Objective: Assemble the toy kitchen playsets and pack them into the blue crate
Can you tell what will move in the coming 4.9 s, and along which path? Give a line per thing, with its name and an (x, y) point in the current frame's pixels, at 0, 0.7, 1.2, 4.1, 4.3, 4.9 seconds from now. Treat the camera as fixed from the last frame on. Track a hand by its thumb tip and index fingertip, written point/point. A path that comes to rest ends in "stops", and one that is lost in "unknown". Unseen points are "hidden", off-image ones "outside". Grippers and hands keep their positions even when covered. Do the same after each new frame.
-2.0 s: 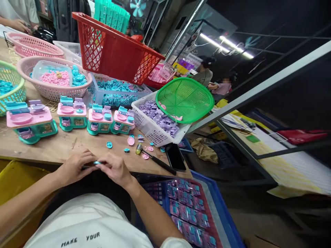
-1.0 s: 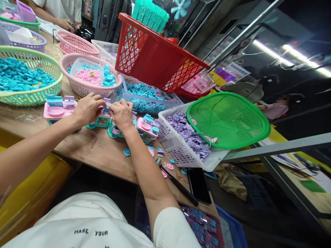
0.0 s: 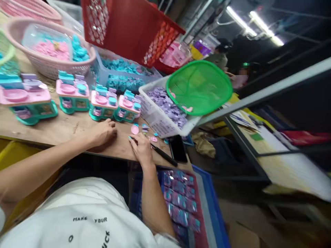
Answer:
clear plastic cover: hidden hidden hidden hidden (195, 95) (124, 134)
small blue toy lid: (85, 120) (42, 100) (46, 103) hidden hidden hidden
left hand: (115, 134)/(113, 136) (47, 122)/(45, 111) (39, 119)/(42, 114) unknown
right hand: (129, 139)/(126, 138) (35, 96)/(34, 98) (38, 97)/(41, 104) (175, 116)/(176, 97) (178, 110)/(188, 88) (118, 142)/(129, 123)

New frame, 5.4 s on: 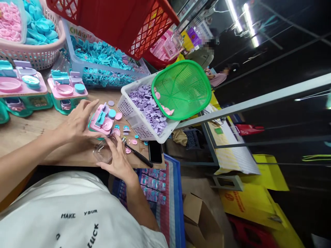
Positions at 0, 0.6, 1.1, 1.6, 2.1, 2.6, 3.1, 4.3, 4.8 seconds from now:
pink and teal toy kitchen playset: (102, 121) (108, 129) (108, 130) (107, 130) (109, 131) stops
clear plastic cover: (103, 151) (115, 122) (107, 121) (107, 122) (110, 124) (109, 124) (107, 125) (106, 126) (108, 127)
left hand: (104, 134)/(100, 99) (108, 143)/(107, 109) (109, 143)/(104, 108) (107, 136)/(106, 112) (107, 139)/(107, 115) (107, 140)/(107, 117) (108, 143)/(108, 117) (106, 142)/(108, 121) (106, 142)/(108, 122)
right hand: (98, 166)/(103, 138) (115, 140)/(102, 112) (101, 140)/(94, 116) (103, 136)/(94, 120) (105, 141)/(99, 120) (106, 141)/(97, 120) (102, 141)/(96, 120) (103, 140)/(93, 120) (104, 143)/(97, 120)

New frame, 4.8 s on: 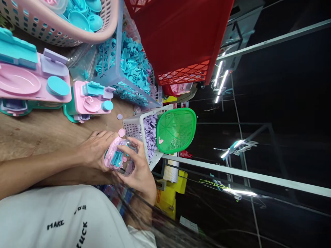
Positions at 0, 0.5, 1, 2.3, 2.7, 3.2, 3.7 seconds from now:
pink and teal toy kitchen playset: (115, 154) (115, 154) (115, 155) (116, 150) (123, 129) (137, 110) (171, 141)
clear plastic cover: (124, 157) (124, 156) (124, 157) (123, 153) (125, 126) (136, 101) (165, 117)
left hand: (112, 166)/(119, 144) (115, 166)/(120, 143) (115, 169)/(119, 143) (108, 161)/(118, 136) (106, 140)/(112, 112) (100, 138)/(108, 127) (127, 128)/(146, 125)
right hand: (113, 171)/(115, 147) (115, 170)/(112, 145) (113, 170)/(117, 150) (106, 163)/(127, 143) (104, 133)/(132, 130) (113, 105)/(134, 109) (208, 30)/outside

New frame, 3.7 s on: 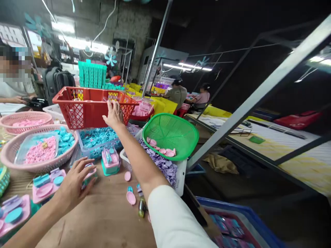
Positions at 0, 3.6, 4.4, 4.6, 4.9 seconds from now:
pink and teal toy kitchen playset: (87, 174) (87, 174) (90, 177) (97, 186) (96, 188)
clear plastic cover: hidden (106, 156) (111, 209) (118, 205) (118, 202)
left hand: (91, 176)/(98, 167) (95, 146)/(95, 143) (90, 176)/(82, 164) (100, 193)/(90, 173) (98, 207)/(87, 171)
right hand: (104, 117)/(107, 103) (135, 177)/(146, 149) (119, 217)/(107, 207) (117, 219)/(115, 193) (115, 215)/(117, 187)

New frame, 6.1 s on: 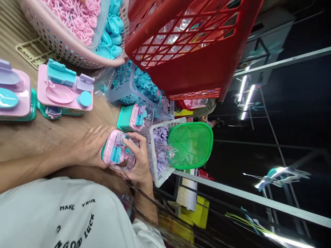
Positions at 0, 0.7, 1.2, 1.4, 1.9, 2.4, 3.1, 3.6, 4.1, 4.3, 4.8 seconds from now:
pink and teal toy kitchen playset: (113, 149) (113, 151) (113, 151) (113, 150) (112, 150) (112, 149) (110, 104) (111, 110) stops
pink and teal toy kitchen playset: (65, 91) (65, 91) (65, 91) (65, 91) (65, 91) (65, 91) (65, 91) (74, 104) (80, 115) (75, 131) (76, 130)
clear plastic cover: (125, 152) (122, 154) (122, 153) (121, 152) (122, 153) (122, 149) (116, 101) (120, 108) stops
clear plastic cover: (170, 153) (170, 153) (170, 153) (170, 153) (170, 153) (170, 153) (170, 153) (175, 161) (183, 171) (119, 162) (104, 162)
small blue toy lid: (85, 99) (85, 99) (85, 99) (85, 99) (85, 99) (85, 99) (85, 99) (90, 103) (95, 107) (91, 120) (92, 122)
right hand: (110, 167)/(121, 140) (111, 168)/(115, 138) (110, 169)/(115, 137) (112, 168)/(112, 136) (110, 168)/(115, 137) (109, 167)/(114, 135) (100, 117)/(124, 89) (166, 138)/(185, 134) (207, 173)/(186, 155) (136, 156)/(125, 149) (99, 184)/(111, 151)

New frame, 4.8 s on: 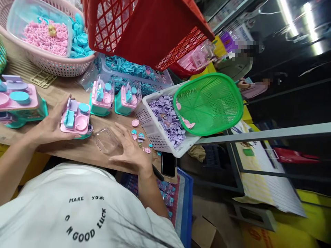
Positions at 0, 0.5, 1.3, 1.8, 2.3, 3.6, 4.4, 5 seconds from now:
pink and teal toy kitchen playset: (76, 119) (93, 133) (90, 134) (93, 137) (94, 139) (76, 124) (66, 90) (66, 90)
pink and teal toy kitchen playset: (21, 103) (21, 103) (21, 103) (21, 103) (21, 103) (21, 103) (11, 106) (61, 127)
clear plastic cover: (107, 141) (113, 139) (89, 130) (88, 132) (85, 133) (75, 121) (63, 80) (63, 80)
clear plastic cover: hidden hidden hidden hidden hidden hidden (156, 114) (103, 137)
small blue toy lid: (83, 108) (100, 124) hidden hidden hidden (76, 113) hidden hidden
small blue toy lid: (20, 96) (20, 96) (20, 96) (20, 96) (20, 96) (20, 96) (18, 99) (66, 114)
left hand: (79, 136)/(68, 96) (99, 150)/(88, 115) (106, 150)/(96, 120) (105, 153)/(93, 117) (105, 152)/(97, 120) (87, 138)/(59, 109) outside (48, 140)/(39, 119)
right hand: (106, 160)/(107, 128) (108, 168)/(113, 119) (94, 151)/(82, 118) (96, 153)/(87, 121) (97, 154)/(81, 122) (78, 139)/(80, 114) (156, 126)/(151, 132) (103, 148)/(111, 126)

